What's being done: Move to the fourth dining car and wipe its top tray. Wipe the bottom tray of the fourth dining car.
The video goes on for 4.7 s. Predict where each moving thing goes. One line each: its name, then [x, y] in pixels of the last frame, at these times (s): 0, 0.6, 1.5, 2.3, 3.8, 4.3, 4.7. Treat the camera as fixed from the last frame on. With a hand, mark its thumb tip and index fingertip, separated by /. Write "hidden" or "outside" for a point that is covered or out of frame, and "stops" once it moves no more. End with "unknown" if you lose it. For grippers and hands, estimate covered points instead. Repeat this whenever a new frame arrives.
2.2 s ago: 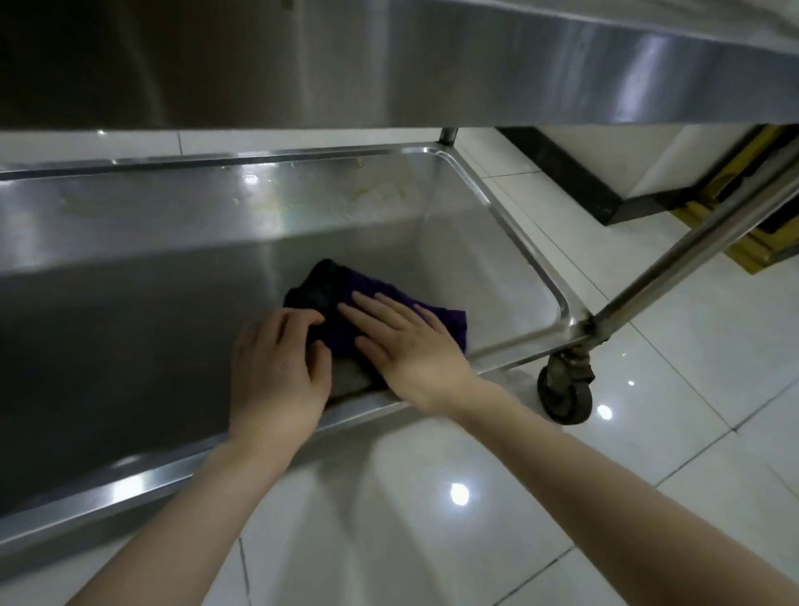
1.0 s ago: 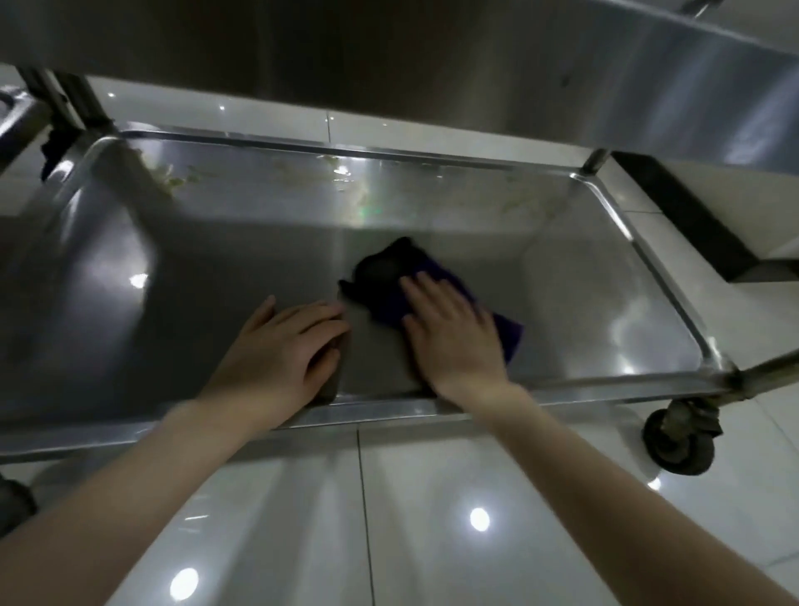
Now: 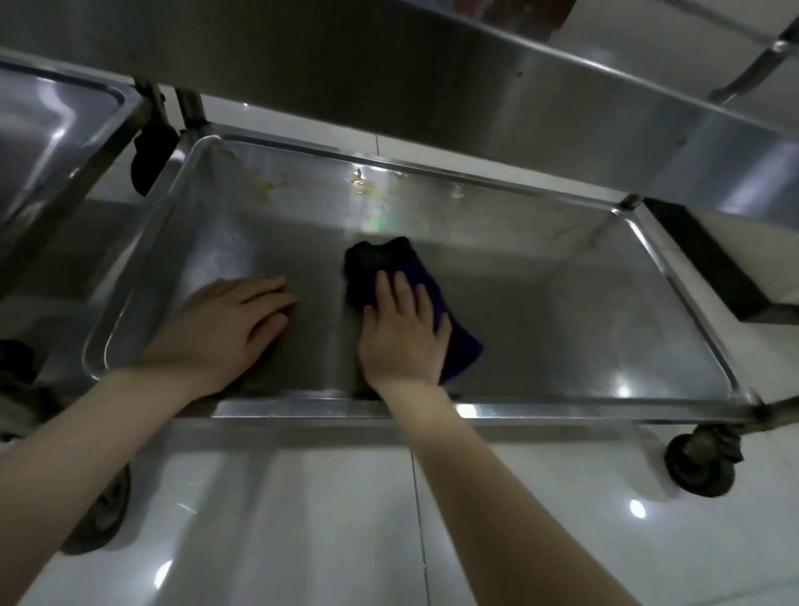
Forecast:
dark purple cleaning cloth: [407, 300] [434, 337] [266, 252] [238, 220] [457, 438] hidden hidden
left hand: [282, 316]/[288, 299] [198, 331]/[201, 300] [156, 298]/[141, 253] [147, 297]/[134, 257] [330, 424]/[334, 373] unknown
right hand: [372, 303]/[387, 268] [398, 336]/[419, 300] [235, 264]/[239, 226] [220, 227]/[216, 196] [491, 446]/[418, 386] unknown

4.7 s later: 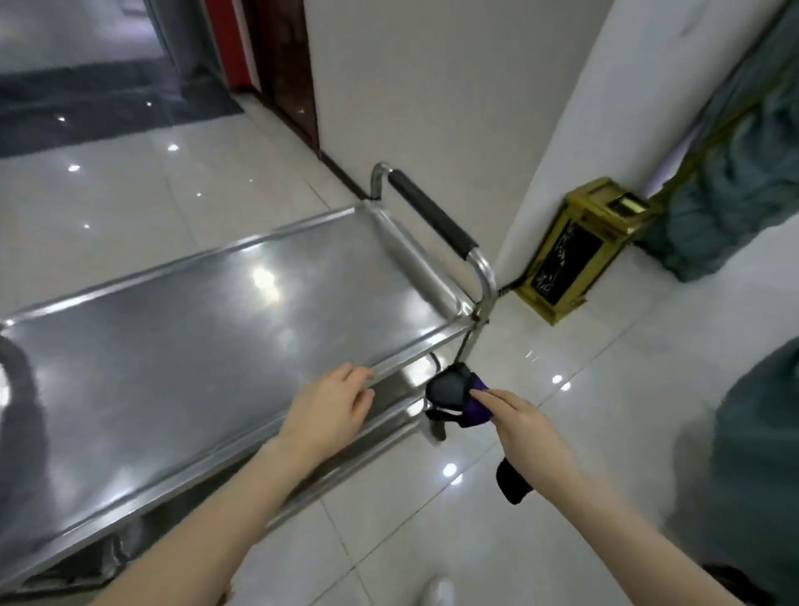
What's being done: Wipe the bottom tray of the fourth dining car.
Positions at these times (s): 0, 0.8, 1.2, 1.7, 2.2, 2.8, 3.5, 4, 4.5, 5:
dark purple cleaning cloth: [481, 415] [626, 192] [536, 136] [423, 94] [316, 81] [189, 88] [140, 161] [110, 216] [162, 309] [209, 392]
left hand: [368, 390]/[368, 377] [526, 175]/[518, 172] [471, 128]/[463, 124] [380, 111]/[371, 111] [289, 110]/[276, 114] [193, 113]/[181, 121] [205, 165]/[203, 177] [178, 212]/[180, 226] [210, 302]/[213, 315] [240, 378]/[242, 386]
right hand: [506, 432]/[475, 396] [636, 193]/[616, 169] [547, 135]/[526, 123] [429, 92]/[412, 86] [317, 75]/[299, 74] [188, 83]/[176, 87] [132, 159]/[141, 165] [101, 215]/[117, 223] [152, 312]/[175, 314] [196, 394]/[212, 396]

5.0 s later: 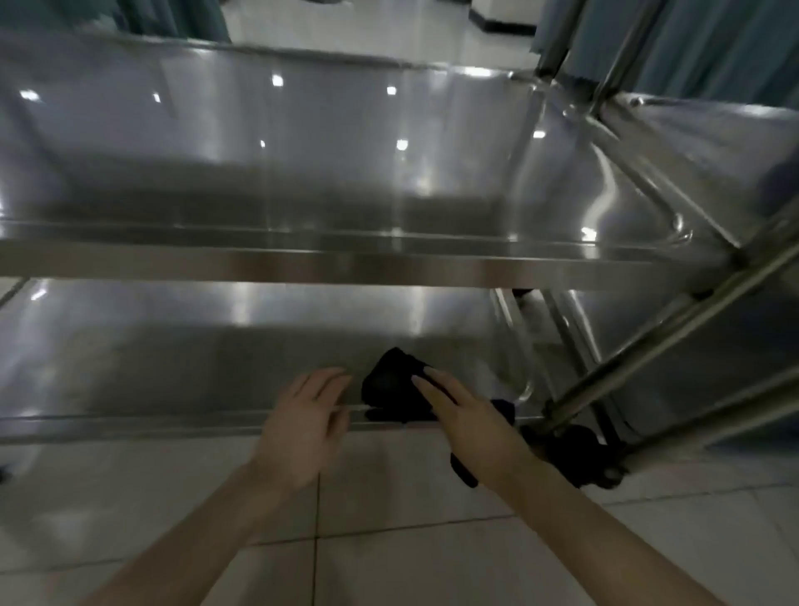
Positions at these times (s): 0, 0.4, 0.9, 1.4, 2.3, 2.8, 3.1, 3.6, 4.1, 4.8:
dark purple cleaning cloth: [424, 400] [424, 394] [432, 380] [479, 355] [494, 347] [417, 374] [423, 319] [363, 319] [293, 350] [257, 314]
left hand: [347, 413]/[349, 384] [365, 418]/[367, 413] [363, 426]/[365, 412] [363, 425]/[362, 414] [357, 432]/[365, 418] [330, 425]/[339, 419] [286, 427]/[296, 417] [247, 426]/[252, 420] [220, 423]/[219, 420] [157, 425]/[162, 419]
right hand: [455, 422]/[418, 369] [419, 421]/[408, 391] [427, 394]/[416, 368] [463, 364]/[462, 335] [472, 348]/[479, 322] [409, 395]/[403, 365] [399, 316]/[405, 295] [342, 320]/[343, 296] [282, 356]/[274, 330] [230, 316]/[230, 295]

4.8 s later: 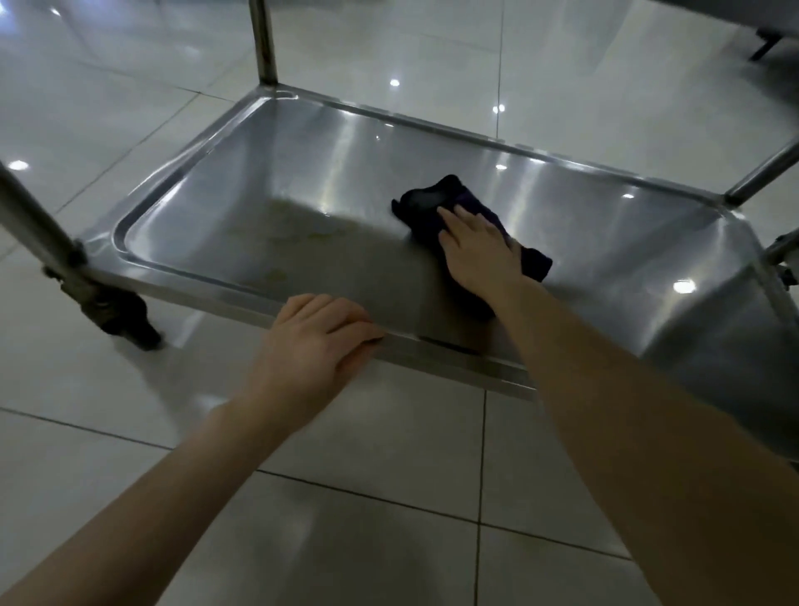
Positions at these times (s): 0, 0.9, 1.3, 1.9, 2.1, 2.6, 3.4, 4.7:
dark purple cleaning cloth: [469, 237] [348, 291] [321, 244] [289, 196] [221, 251] [192, 223] [187, 205] [345, 228]
left hand: [376, 336]/[378, 330] [163, 254]/[136, 218] [171, 250]/[114, 211] [159, 253]/[111, 213] [143, 258]/[108, 219] [130, 263]/[99, 221] [127, 263]/[91, 216] [141, 194]/[159, 170]
right hand: [443, 231]/[439, 207] [340, 323]/[316, 286] [296, 259]/[287, 227] [262, 204]/[259, 179] [218, 292]/[186, 262] [188, 249]/[158, 222] [163, 213]/[145, 184] [304, 227]/[314, 198]

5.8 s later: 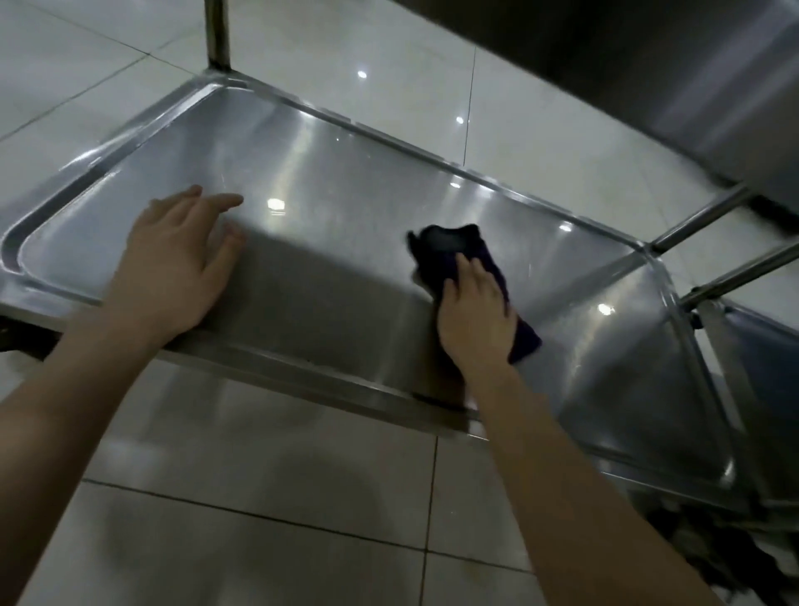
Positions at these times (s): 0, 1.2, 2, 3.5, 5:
dark purple cleaning cloth: [469, 287] [447, 328] [722, 427] [493, 237] [505, 420]
left hand: [236, 233]/[236, 203] [377, 279]/[375, 250] [538, 374]/[520, 337] [260, 290]/[241, 247] [415, 481]/[453, 426]
right hand: [453, 282]/[462, 257] [442, 352]/[429, 313] [693, 413]/[709, 390] [465, 228]/[470, 208] [541, 439]/[508, 397]

